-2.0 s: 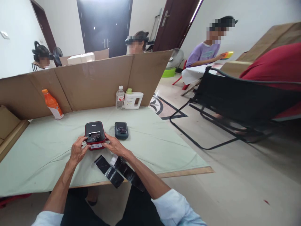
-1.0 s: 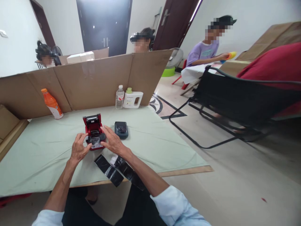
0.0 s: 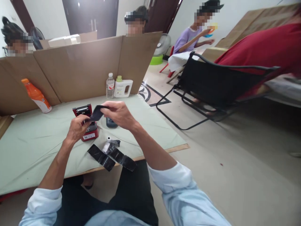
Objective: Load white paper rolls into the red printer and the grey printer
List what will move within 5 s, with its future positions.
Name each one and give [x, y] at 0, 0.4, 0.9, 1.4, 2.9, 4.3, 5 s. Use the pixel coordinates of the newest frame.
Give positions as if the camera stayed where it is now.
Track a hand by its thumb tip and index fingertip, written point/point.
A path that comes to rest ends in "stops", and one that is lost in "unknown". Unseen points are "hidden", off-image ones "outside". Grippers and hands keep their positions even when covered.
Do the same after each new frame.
white paper roll with wide black tail: [107, 148] [107, 148] [107, 148] [108, 149] [94, 143] [91, 146] [90, 144]
white paper roll with short dark end: [94, 116] [120, 137] [121, 134] [113, 136] [113, 136] [105, 140] [104, 140]
small paper roll with narrow dark tail: [110, 140] [115, 139] [122, 137] [121, 137] [103, 144] [102, 145] hidden
glossy black paper strip: [101, 158] [101, 158] [101, 158] [101, 158] [101, 158] [84, 156] [85, 161]
left hand: [90, 122]/[92, 121] [117, 134]/[120, 135] [118, 139]/[121, 130] [108, 148]/[109, 139] [93, 147]/[96, 145] [79, 153]/[84, 146] [85, 152]/[87, 149]
right hand: [100, 109]/[99, 112] [132, 132]/[132, 134] [122, 142]/[121, 134] [121, 144]/[120, 136] [106, 150]/[103, 144] [101, 140]/[99, 139] [94, 148]/[90, 147]

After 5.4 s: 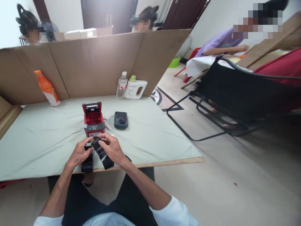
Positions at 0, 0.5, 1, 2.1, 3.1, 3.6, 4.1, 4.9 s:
white paper roll with wide black tail: [95, 141] [90, 128] [93, 119] stops
left hand: [92, 148]/[95, 139] [89, 131]/[93, 124] [87, 121]/[94, 118] [87, 120]/[93, 119] [87, 119]/[91, 118] [88, 119]/[90, 119] [88, 119]/[93, 119] [93, 118]/[96, 115]
right hand: [99, 141]/[96, 137] [94, 135]/[92, 131] [94, 131]/[91, 129] [94, 130]/[92, 129] [94, 132]/[90, 130] [94, 132]/[90, 131] [96, 133]/[92, 132] [92, 133]/[91, 132]

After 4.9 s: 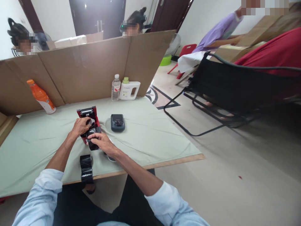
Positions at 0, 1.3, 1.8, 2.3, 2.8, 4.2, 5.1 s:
white paper roll with wide black tail: [91, 124] [98, 128] [93, 142] [94, 141] [95, 141] [90, 123] [91, 132]
left hand: [90, 124]/[92, 121] [96, 131]/[100, 125] [96, 159]/[101, 131] [97, 159]/[102, 133] [96, 155]/[97, 125] [83, 124]/[89, 123] [80, 120]/[77, 109]
right hand: [88, 140]/[88, 138] [97, 136]/[99, 126] [97, 140]/[92, 139] [97, 144]/[91, 144] [96, 143]/[93, 145] [89, 135]/[90, 135] [92, 143]/[92, 133]

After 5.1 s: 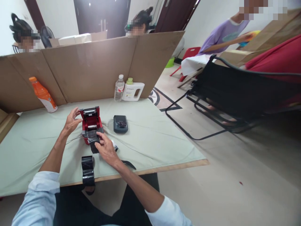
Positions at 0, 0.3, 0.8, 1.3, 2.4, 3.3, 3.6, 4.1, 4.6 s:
red printer with black lid: [92, 127] [92, 129] [92, 127] [92, 129] [57, 137] stops
small grey printer: [120, 124] [120, 124] [120, 124] [120, 124] [120, 124] [119, 123] [117, 123] [95, 130] [94, 130]
white paper roll with wide black tail: [93, 132] [93, 135] [93, 138] [93, 138] hidden hidden hidden hidden hidden
left hand: [82, 119]/[79, 108] [86, 134]/[84, 121] [87, 140]/[87, 129] [86, 140]/[86, 129] [56, 148]/[51, 134] [109, 132]/[112, 125] [112, 131]/[115, 124] [90, 140]/[88, 129] [94, 139]/[90, 128]
right hand: [94, 144]/[94, 134] [94, 146]/[93, 137] [97, 146]/[94, 138] [111, 134]/[110, 130] [58, 151]/[59, 138] [123, 121]/[120, 124] [119, 121]/[118, 124] [100, 132]/[98, 130] [100, 136]/[98, 130]

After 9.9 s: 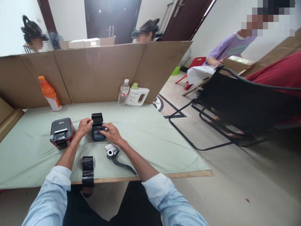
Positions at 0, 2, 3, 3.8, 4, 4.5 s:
white paper roll with short dark end: [111, 148] [122, 146] [108, 144] [104, 141] [101, 138] [101, 135]
small paper roll with narrow dark tail: [110, 154] [131, 147] [119, 151] [118, 155] stops

